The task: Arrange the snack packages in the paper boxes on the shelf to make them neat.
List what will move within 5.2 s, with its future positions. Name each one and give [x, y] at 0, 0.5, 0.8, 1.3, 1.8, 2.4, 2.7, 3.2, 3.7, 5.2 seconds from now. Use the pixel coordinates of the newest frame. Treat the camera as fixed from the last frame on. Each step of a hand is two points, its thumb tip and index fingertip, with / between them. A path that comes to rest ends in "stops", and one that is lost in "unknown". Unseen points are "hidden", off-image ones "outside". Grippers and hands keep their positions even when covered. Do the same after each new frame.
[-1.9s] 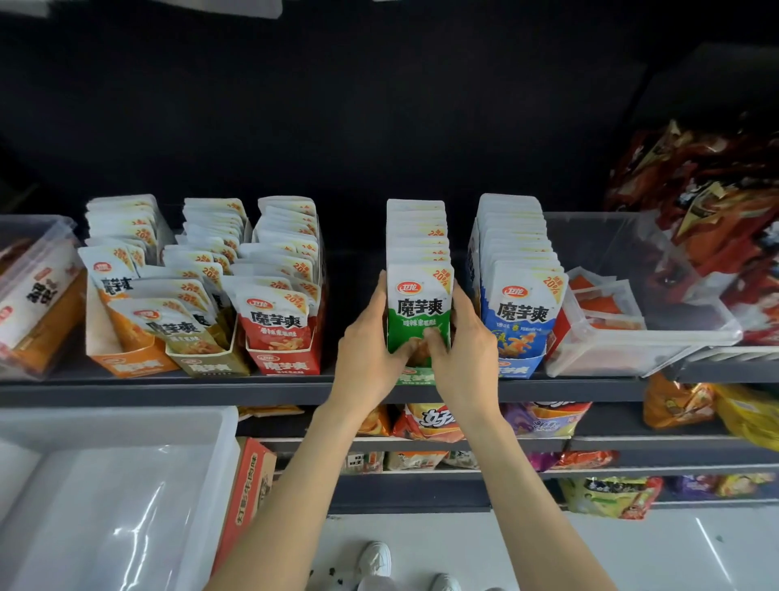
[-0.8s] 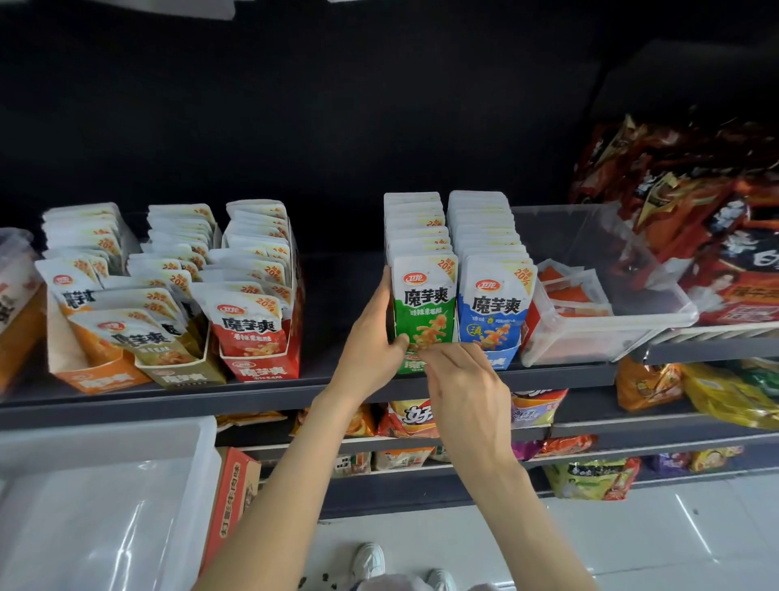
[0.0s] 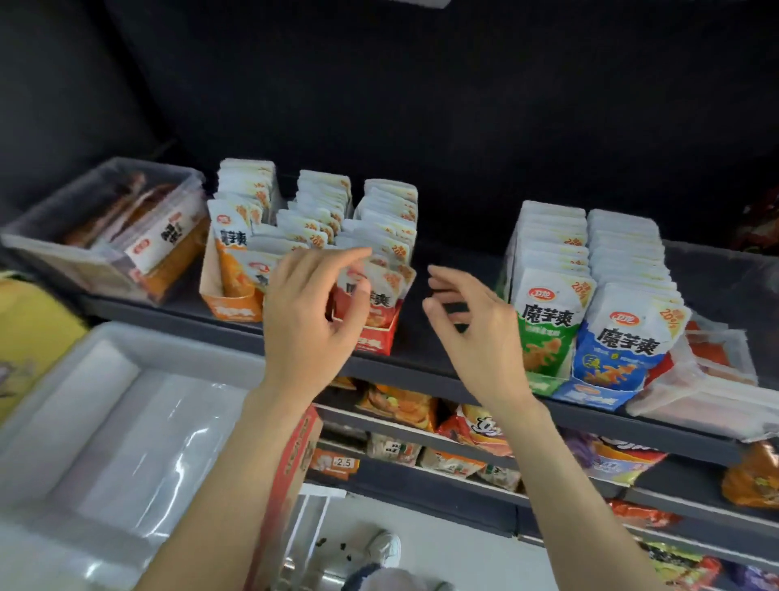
red box of snack packets: [381, 268] [376, 265] [378, 266] [441, 283] [447, 287] [443, 283] stops
left hand: [367, 274]/[362, 245] [361, 298]/[357, 237] [360, 296]/[350, 245] [420, 314]/[415, 268] [449, 309]/[438, 253] [431, 195]/[460, 198] [425, 247]/[427, 236] [426, 258]/[425, 214] [445, 245]/[430, 205] [451, 220]/[451, 182]
right hand: [426, 300]/[430, 261] [418, 267]/[408, 264] [405, 289]/[400, 279] [474, 284]/[468, 282] [451, 222]/[463, 178] [461, 198]/[475, 170] [447, 301]/[489, 257] [451, 312]/[494, 234] [457, 257]/[468, 230] [462, 218]/[478, 189]

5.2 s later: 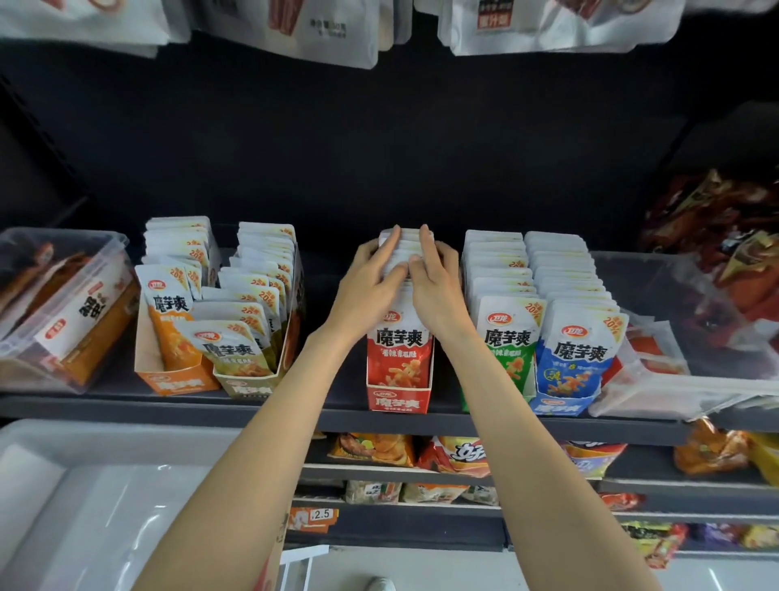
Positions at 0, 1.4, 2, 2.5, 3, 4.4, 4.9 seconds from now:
red box of snack packets: [402, 319] [402, 319] [404, 318] [405, 318] [405, 316] [433, 314] [435, 314]
left hand: [404, 258]/[397, 220] [396, 248]/[386, 244] [383, 253]/[376, 230] [417, 268]/[425, 236] [372, 273]/[361, 246] [417, 363]/[402, 304] [416, 373]/[392, 310]
right hand: [413, 254]/[424, 224] [416, 245]/[423, 235] [414, 257]/[426, 229] [417, 311]/[443, 263] [408, 312]/[443, 272] [436, 389]/[434, 385] [443, 387]/[438, 379]

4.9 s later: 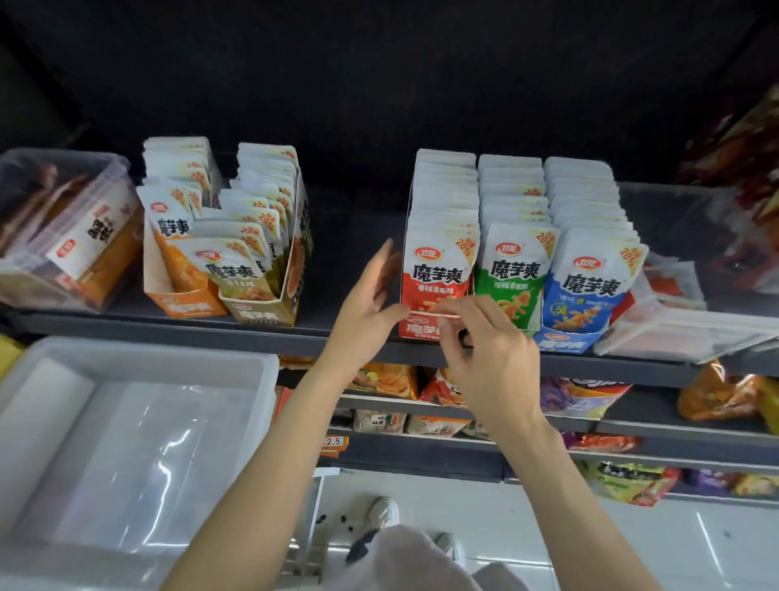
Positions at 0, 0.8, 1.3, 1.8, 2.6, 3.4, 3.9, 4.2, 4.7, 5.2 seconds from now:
olive-gold box of snack packets: [256, 238] [256, 238] [273, 240] [277, 243] [303, 248] [303, 248] [293, 240] [281, 239] [293, 240] [296, 242]
left hand: [418, 302]/[396, 239] [174, 213]/[185, 189] [234, 189]/[241, 162] [255, 190]/[258, 179] [254, 154]/[275, 151] [268, 221]/[279, 188] [268, 217]/[275, 198] [234, 204]/[257, 187] [289, 278]/[256, 215] [316, 294]/[286, 225]
right hand: [444, 315]/[439, 308] [280, 185]/[289, 145] [281, 171]/[283, 142] [278, 175]/[276, 166] [312, 179]/[336, 159] [315, 215]/[321, 178] [313, 203]/[308, 189] [307, 218]/[341, 181] [318, 271]/[327, 215] [301, 287]/[325, 207]

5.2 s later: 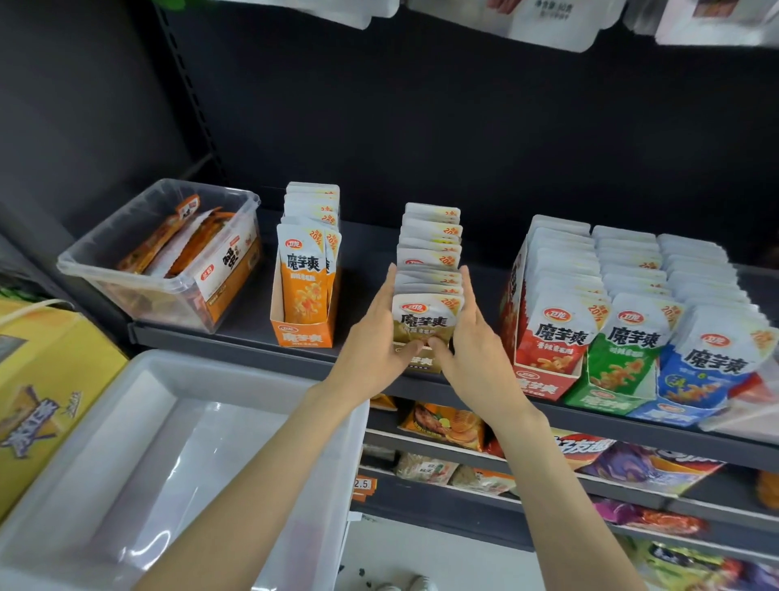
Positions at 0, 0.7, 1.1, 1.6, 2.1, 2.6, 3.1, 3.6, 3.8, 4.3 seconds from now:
olive-gold box of snack packets: [427, 289] [425, 283] [424, 282] [422, 281] [431, 286] [434, 308] stops
left hand: [431, 338]/[410, 271] [425, 267]/[402, 235] [415, 251]/[391, 226] [417, 246]/[399, 206] [430, 229]/[420, 191] [430, 251]/[439, 212] [429, 254]/[438, 212] [432, 251]/[439, 217] [436, 241]/[434, 207] [443, 303]/[413, 248]
right hand: [424, 331]/[462, 261] [433, 267]/[449, 238] [422, 266]/[449, 227] [433, 238]/[459, 216] [452, 216]/[447, 210] [453, 230]/[449, 227] [442, 259]/[455, 217] [442, 255]/[455, 218] [453, 273]/[501, 223] [418, 318]/[453, 255]

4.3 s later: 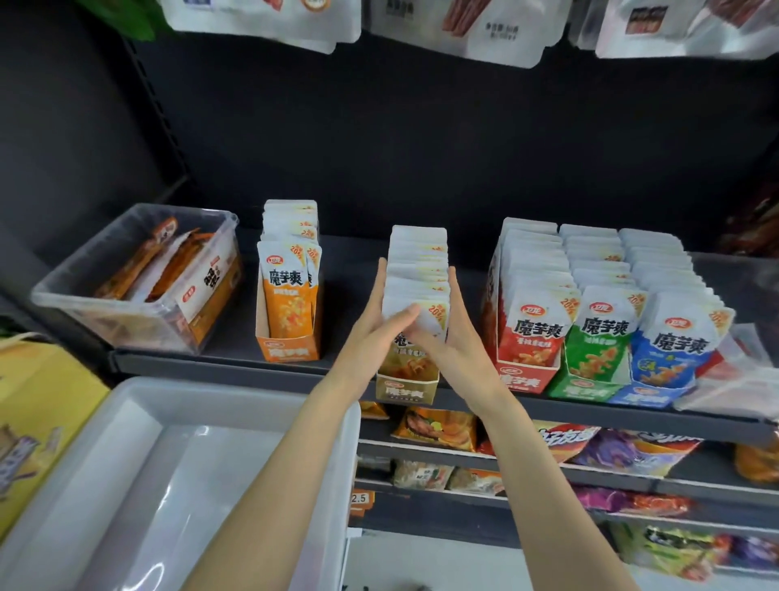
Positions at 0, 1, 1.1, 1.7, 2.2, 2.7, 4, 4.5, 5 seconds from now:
olive-gold box of snack packets: [414, 313] [415, 315] [414, 313] [453, 293] [463, 293] [475, 301] [470, 297] stops
orange box of snack packets: [288, 281] [288, 281] [288, 281] [288, 281] [288, 281] [288, 281] [354, 307] [359, 304] [361, 302]
left hand: [424, 306]/[392, 257] [405, 258]/[384, 234] [395, 296]/[367, 259] [448, 333]/[424, 271] [452, 336]/[436, 275] [436, 324]/[422, 272] [361, 332]/[328, 232] [359, 331]/[323, 250] [354, 296]/[318, 248]
right hand: [402, 323]/[430, 260] [392, 345]/[446, 265] [408, 363]/[459, 290] [471, 350]/[492, 311] [470, 370]/[467, 358] [449, 354]/[448, 336] [355, 274]/[377, 195] [361, 296]/[355, 218] [368, 275]/[401, 210]

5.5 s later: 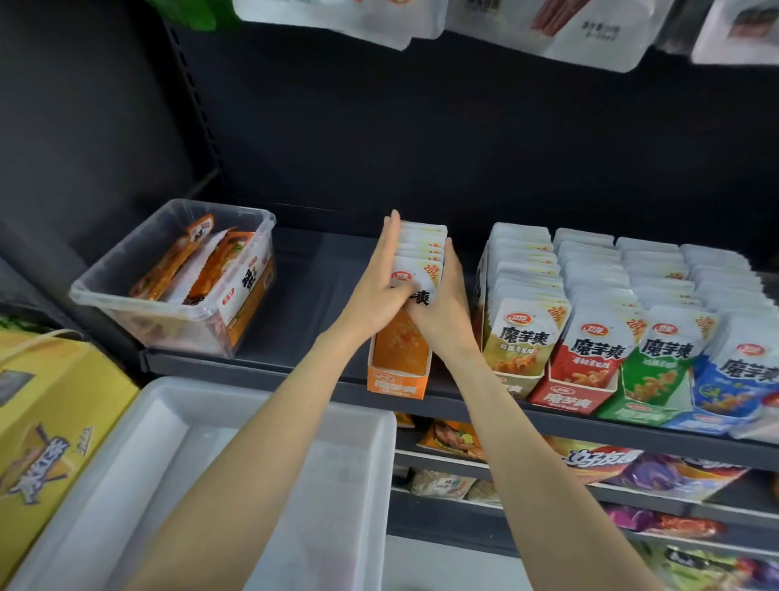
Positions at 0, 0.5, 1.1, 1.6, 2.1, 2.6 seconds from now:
orange box of snack packets: [409, 308] [408, 306] [407, 305] [429, 298] [445, 301] [445, 300]
left hand: [417, 282]/[396, 214] [434, 259]/[405, 202] [410, 279]/[376, 230] [421, 331]/[404, 278] [430, 332]/[418, 278] [430, 332]/[416, 280]
right hand: [396, 291]/[445, 235] [395, 299]/[455, 235] [406, 295]/[463, 244] [442, 397]/[445, 377] [452, 401]/[451, 379] [447, 387]/[448, 373]

